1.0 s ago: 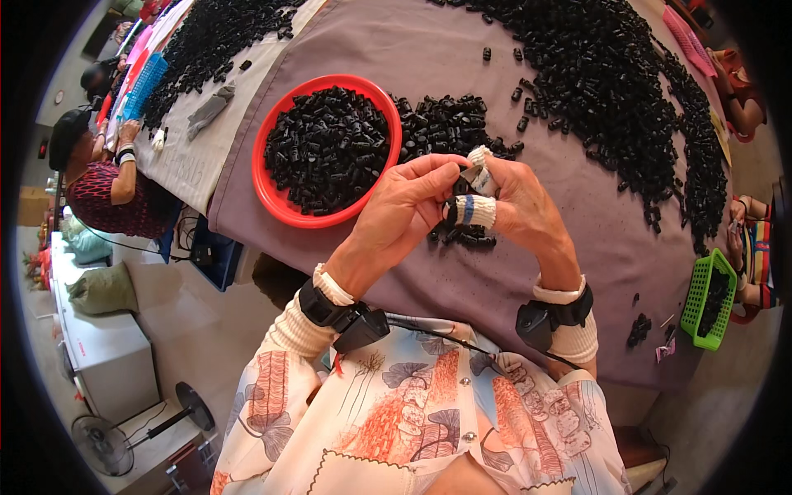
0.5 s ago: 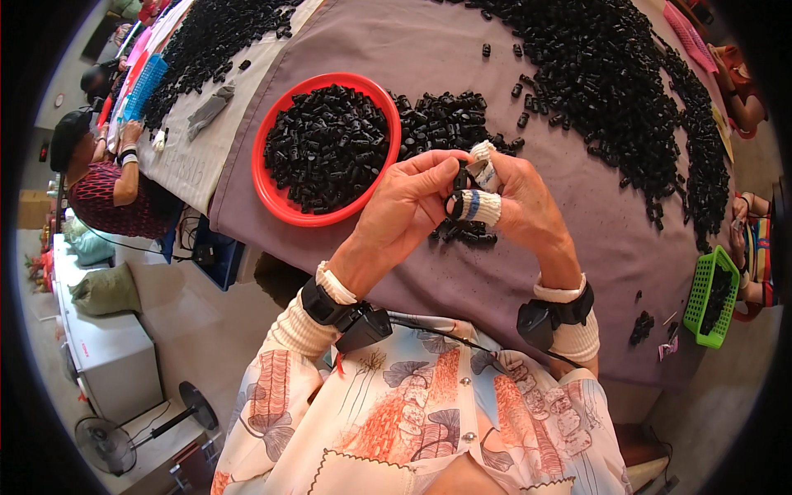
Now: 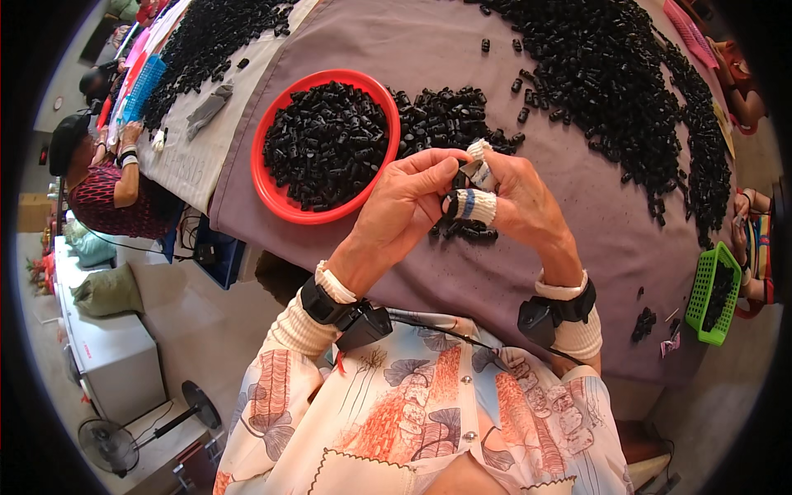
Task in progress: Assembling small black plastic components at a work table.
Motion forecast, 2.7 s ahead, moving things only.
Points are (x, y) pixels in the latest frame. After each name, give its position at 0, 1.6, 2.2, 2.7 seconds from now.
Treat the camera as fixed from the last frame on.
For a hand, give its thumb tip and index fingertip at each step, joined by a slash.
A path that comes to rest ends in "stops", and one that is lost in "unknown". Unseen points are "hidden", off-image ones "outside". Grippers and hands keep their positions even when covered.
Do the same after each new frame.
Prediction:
small black plastic component: (459, 181) (464, 174) (443, 167) (335, 134)
small metal trimming blade: (471, 168) (474, 167) (472, 171) (507, 161)
left hand: (446, 154)/(466, 155) (445, 158)/(461, 149) (420, 153)/(446, 140) (318, 125)/(331, 114)
right hand: (449, 202)/(475, 185) (453, 198)/(473, 182) (448, 203)/(462, 180) (487, 176)/(502, 178)

